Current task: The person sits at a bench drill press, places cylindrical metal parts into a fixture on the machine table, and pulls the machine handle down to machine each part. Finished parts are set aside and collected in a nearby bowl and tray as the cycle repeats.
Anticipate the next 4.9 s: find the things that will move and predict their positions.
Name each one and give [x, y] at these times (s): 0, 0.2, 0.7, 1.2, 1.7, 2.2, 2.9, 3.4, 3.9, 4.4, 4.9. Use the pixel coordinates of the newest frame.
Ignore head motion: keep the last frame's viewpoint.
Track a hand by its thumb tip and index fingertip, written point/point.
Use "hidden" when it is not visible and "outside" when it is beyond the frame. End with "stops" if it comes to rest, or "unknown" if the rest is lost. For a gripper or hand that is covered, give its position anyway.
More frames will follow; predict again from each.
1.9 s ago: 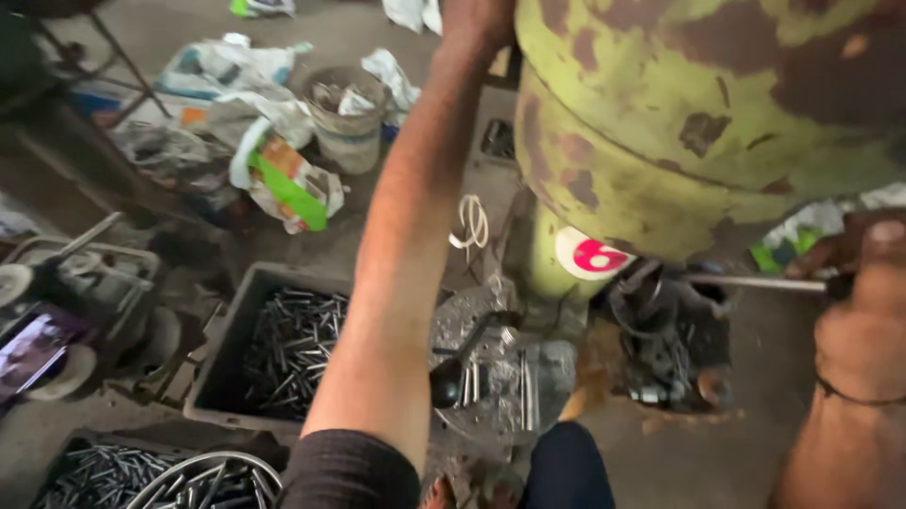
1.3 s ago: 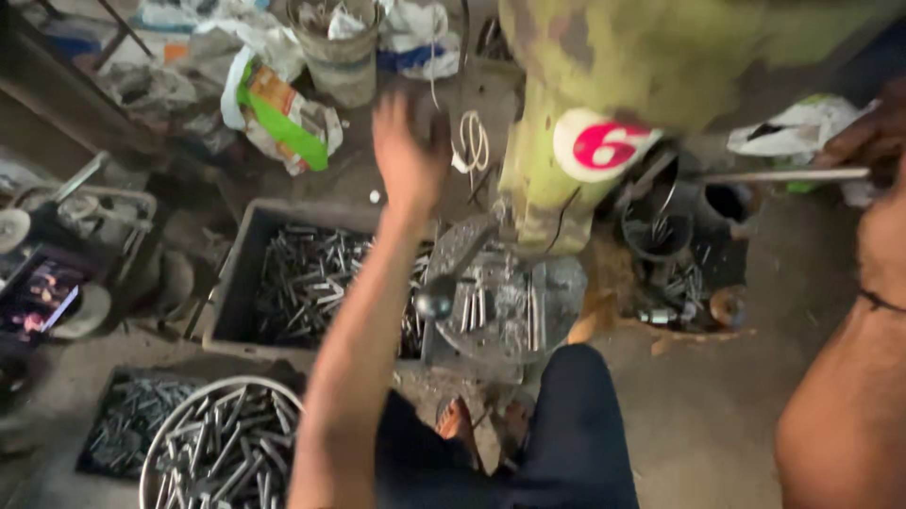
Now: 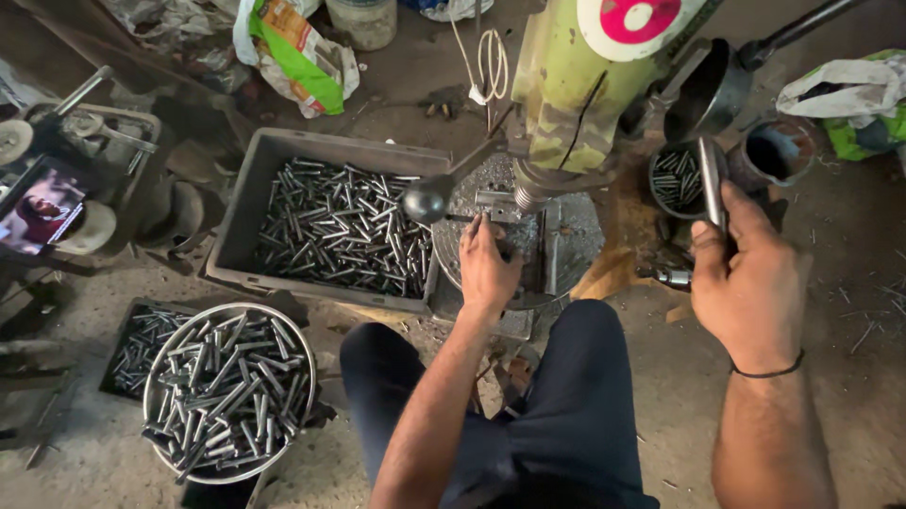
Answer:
left hand: [515, 253]/[487, 213] [509, 249]/[487, 214] [507, 251]/[480, 211] [506, 254]/[478, 214] [506, 255]/[480, 216] [509, 255]/[481, 214] [509, 254]/[483, 214] [513, 255]/[476, 214] [517, 258]/[491, 228] [514, 262]/[484, 223] [512, 259]/[497, 239]
right hand: [700, 224]/[719, 184] [700, 221]/[718, 178] [691, 218]/[711, 181] [689, 227]/[713, 190] [689, 227]/[712, 196] [684, 227]/[709, 199] [680, 223]/[704, 196] [677, 226]/[701, 203] [675, 228]/[687, 216] [678, 223]/[701, 197] [675, 217]/[699, 189]

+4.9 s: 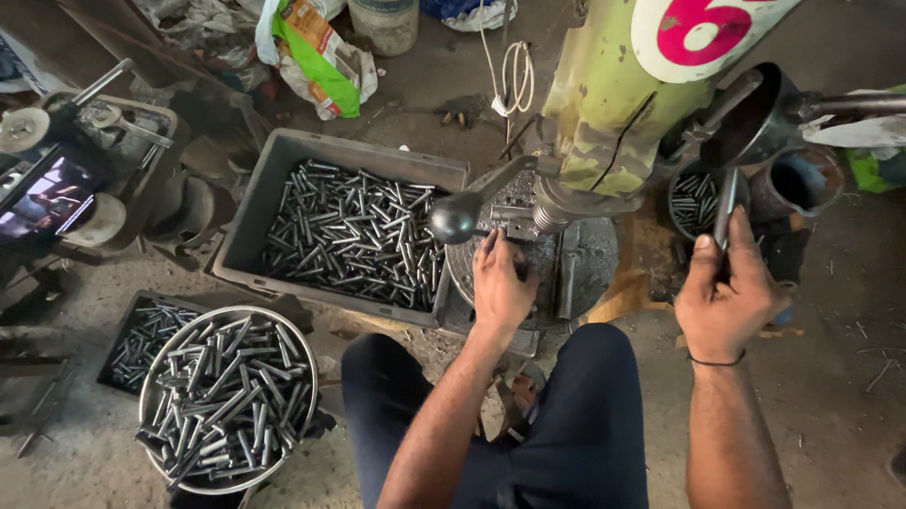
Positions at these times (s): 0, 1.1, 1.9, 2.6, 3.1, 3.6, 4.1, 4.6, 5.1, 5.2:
thick steel bar tool: [568, 280] [568, 280] [568, 280] [616, 315] [702, 324] [700, 311] [683, 303] [666, 294] [678, 278] [680, 279]
thin steel rod: [556, 276] [556, 276] [556, 276] [560, 269] [582, 267] [581, 259] hidden hidden hidden hidden
left hand: [529, 271]/[515, 250] [531, 271]/[516, 256] [532, 270]/[507, 235] [550, 318]/[563, 301] [605, 328]/[629, 322] [641, 310]/[661, 290] [636, 275]/[637, 270] [624, 271]/[617, 260] [622, 270]/[616, 254] [631, 279]/[623, 263]
right hand: [708, 238]/[734, 211] [704, 232]/[736, 208] [730, 316]/[727, 299] [622, 332]/[607, 322] [670, 365]/[664, 342] [668, 342]/[672, 341] [658, 301]/[668, 288] [642, 298]/[656, 274] [639, 288]/[644, 284] [652, 287]/[646, 286]

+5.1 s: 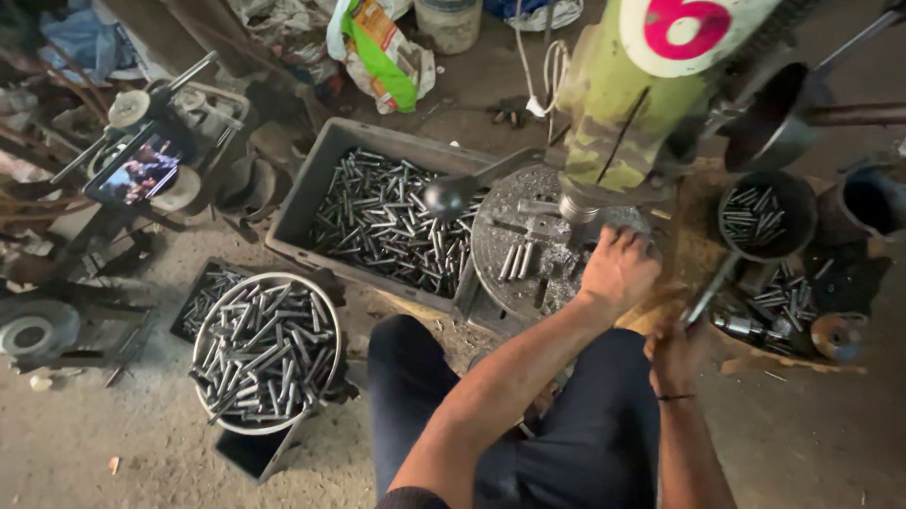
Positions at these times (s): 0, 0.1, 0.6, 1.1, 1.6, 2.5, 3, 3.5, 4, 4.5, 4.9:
thick steel bar tool: [711, 290] [715, 292] [665, 276] [598, 277] stops
short steel pin: hidden hidden hidden hidden hidden [488, 245] [474, 252] [440, 258] [423, 264] hidden hidden
left hand: [655, 278]/[651, 262] [663, 288]/[658, 271] [602, 326]/[608, 316] [521, 226]/[507, 222] [526, 223]/[505, 221] [492, 264]/[480, 259] [472, 271]/[461, 266] [444, 277]/[436, 281] [428, 286]/[419, 288] [408, 232]/[381, 222] [489, 261]/[473, 252]
right hand: [670, 298]/[676, 294] [686, 298]/[679, 297] [672, 314]/[671, 294] [612, 299]/[626, 282] [641, 309]/[648, 300] [633, 334]/[639, 324] [638, 342]/[642, 332] [637, 357]/[640, 347] [631, 406]/[633, 386] [635, 417]/[641, 401] [621, 413]/[628, 399]

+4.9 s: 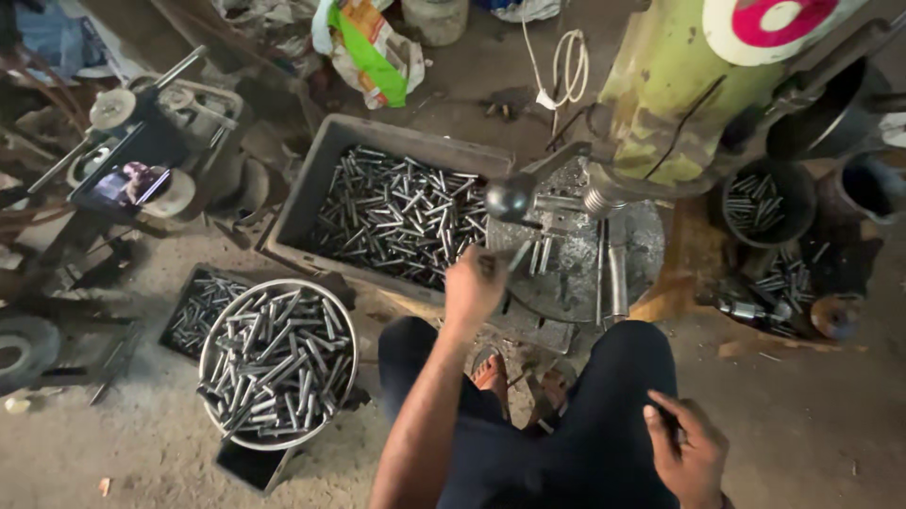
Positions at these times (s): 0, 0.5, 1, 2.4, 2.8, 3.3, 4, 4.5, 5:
drill press feed handle with spokes: [821, 110] [821, 110] [821, 110] [821, 110] [821, 110] [836, 106] stops
short steel pin: [518, 256] [528, 232] hidden hidden hidden hidden hidden hidden hidden
left hand: [506, 261]/[488, 253] [522, 247]/[515, 234] [531, 247]/[534, 216] [499, 221]/[506, 202] [541, 202]/[554, 170] [574, 255]/[541, 196] [578, 258]/[549, 208] [573, 261]/[551, 212] [572, 260]/[551, 215]
right hand: [649, 409]/[655, 394] [641, 408]/[645, 396] [643, 401]/[646, 390] [666, 392]/[671, 381] [739, 282]/[730, 280] outside outside outside outside

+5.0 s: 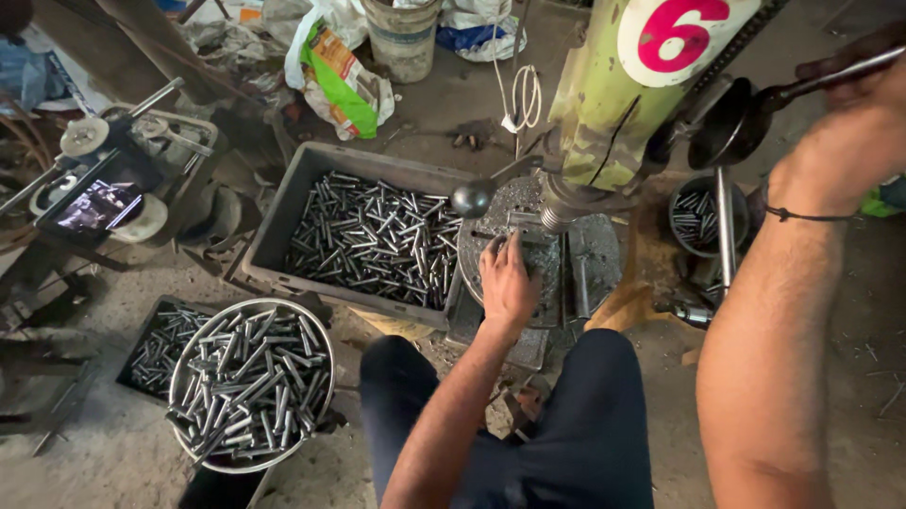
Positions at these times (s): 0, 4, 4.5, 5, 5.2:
small bunch of steel pins: hidden [259, 309] [227, 317] [415, 247] [478, 262]
left hand: [536, 272]/[514, 230] [252, 319]/[249, 304] [225, 321]/[225, 320] [428, 251]/[424, 236] [487, 264]/[483, 258]

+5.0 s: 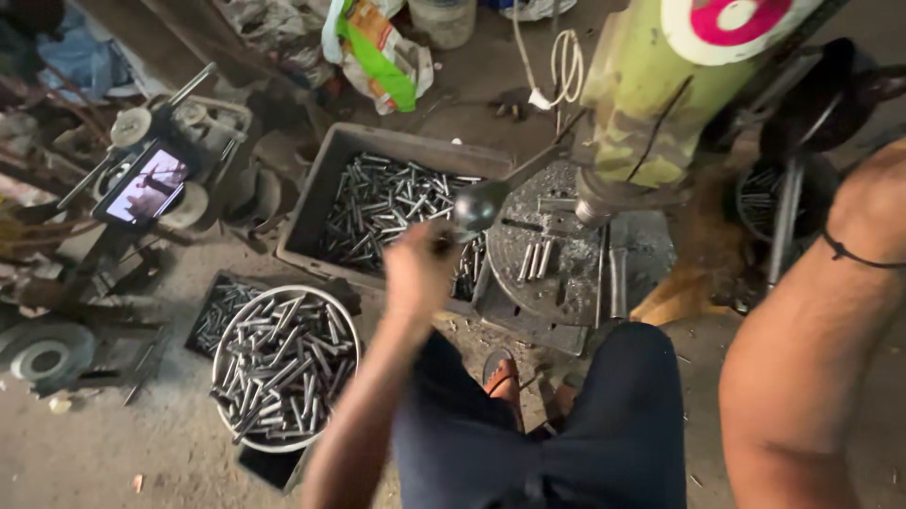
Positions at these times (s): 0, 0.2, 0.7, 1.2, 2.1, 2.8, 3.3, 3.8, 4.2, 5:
thick steel bar tool: [619, 277] [619, 277] [619, 277] [619, 277] [619, 277] [619, 277] [619, 277] [619, 277] [673, 303] hidden
thin steel rod: [600, 277] [600, 277] [600, 277] [600, 277] [600, 277] [600, 277] [600, 277] [602, 261] [625, 272] hidden
small bunch of steel pins: [442, 240] [510, 255] [514, 255] [515, 254] hidden hidden hidden [515, 256] stops
left hand: [454, 246]/[451, 230] [520, 258]/[515, 251] [518, 286]/[511, 267] [533, 286]/[525, 264] [576, 260]/[541, 213] [574, 271]/[542, 222] [571, 271]/[554, 238] [593, 334]/[606, 309] [634, 355]/[665, 342] [683, 274]/[683, 261]
right hand: outside/[890, 121] outside/[895, 123] outside outside outside outside outside [646, 286]/[651, 281] [682, 331]/[667, 316] [730, 299]/[728, 294]

